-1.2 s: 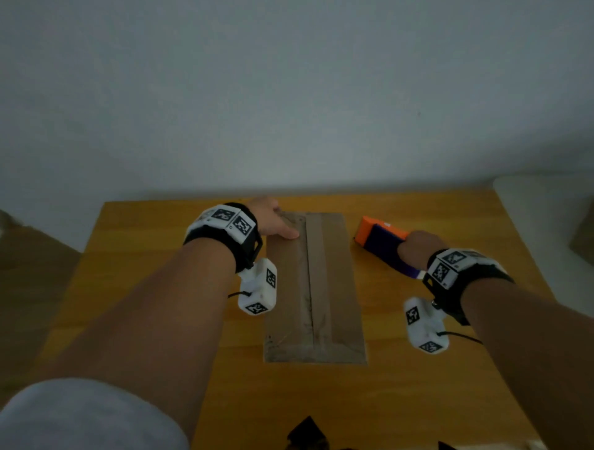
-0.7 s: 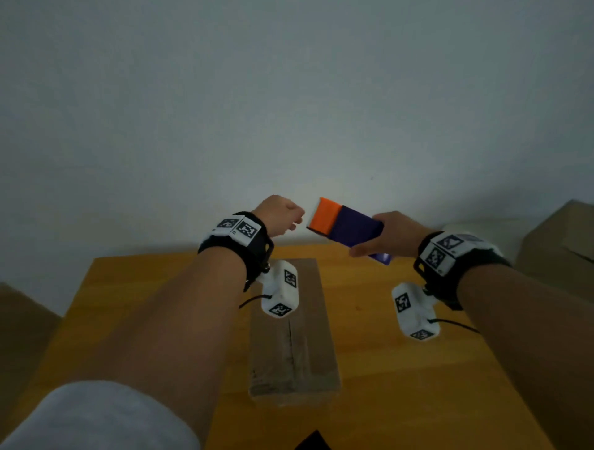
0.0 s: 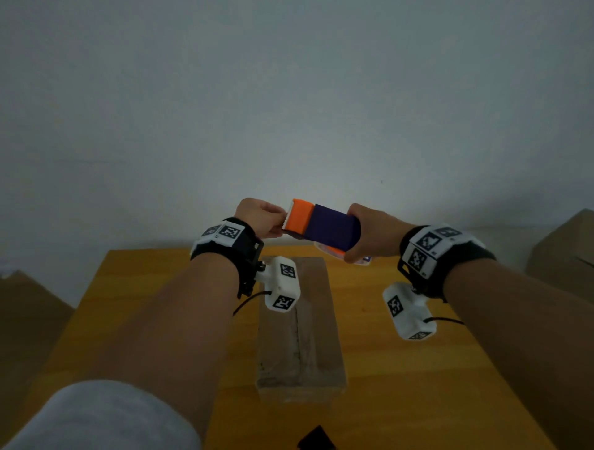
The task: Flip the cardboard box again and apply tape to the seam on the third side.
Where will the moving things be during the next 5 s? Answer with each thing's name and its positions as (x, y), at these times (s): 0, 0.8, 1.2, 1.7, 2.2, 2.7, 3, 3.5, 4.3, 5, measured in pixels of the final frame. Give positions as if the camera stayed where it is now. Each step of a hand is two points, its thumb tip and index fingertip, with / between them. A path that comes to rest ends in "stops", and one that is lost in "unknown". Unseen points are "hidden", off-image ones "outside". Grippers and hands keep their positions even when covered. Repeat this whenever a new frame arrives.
orange and purple tape dispenser: (328, 228) (349, 238) (352, 246) (347, 243) (346, 244) (349, 246) (366, 247) (372, 251) (353, 247) (355, 258)
left hand: (286, 216)/(286, 216) (258, 244)/(255, 247) (269, 250)/(263, 254) unknown
right hand: (342, 261)/(344, 228) (378, 257)/(373, 232) (371, 259)/(371, 237) (356, 254)/(364, 228) (354, 253)/(364, 234) (372, 259)/(368, 234) (395, 259)/(385, 239) (403, 258)/(393, 242) (366, 246)/(370, 241) (347, 269)/(371, 258)

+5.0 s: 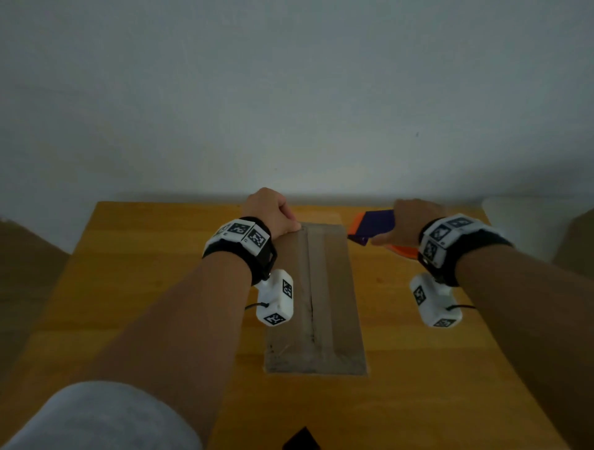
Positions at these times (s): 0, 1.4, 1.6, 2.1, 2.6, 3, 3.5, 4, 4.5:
brown cardboard box: (316, 298) (315, 297) (315, 298) (316, 301) (317, 303) (310, 306) (314, 307) (315, 307) (313, 267)
orange and purple tape dispenser: (381, 228) (378, 268) stops
left hand: (300, 224)/(295, 224) (302, 218)/(303, 217) (303, 218)/(303, 216) (286, 222)/(281, 225) (279, 227)/(273, 230) (278, 227)/(270, 230) (299, 231)/(289, 230) (302, 236)/(293, 230) (256, 212)/(249, 222)
right hand: (369, 240)/(400, 228) (323, 223)/(315, 215) (322, 229)/(315, 227) (332, 224)/(338, 226) (353, 227)/(350, 234) (344, 237)/(353, 259) (337, 235)/(355, 254) (334, 235)/(351, 248) (357, 222)/(371, 254)

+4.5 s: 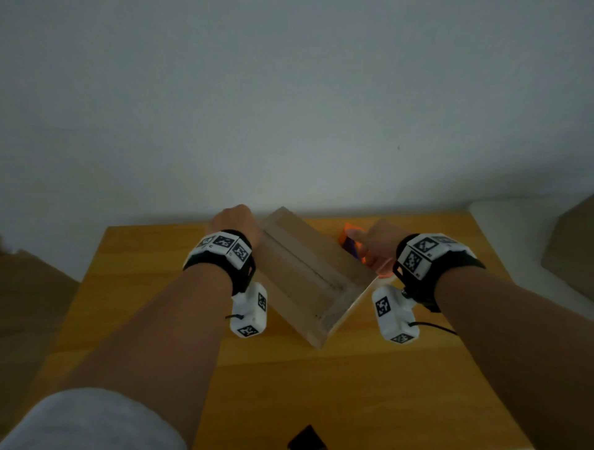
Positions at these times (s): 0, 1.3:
brown cardboard box: (308, 274) (295, 215)
left hand: (254, 227)/(248, 236) (245, 211)/(242, 222)
right hand: (346, 229)/(362, 259) (343, 213)/(341, 207)

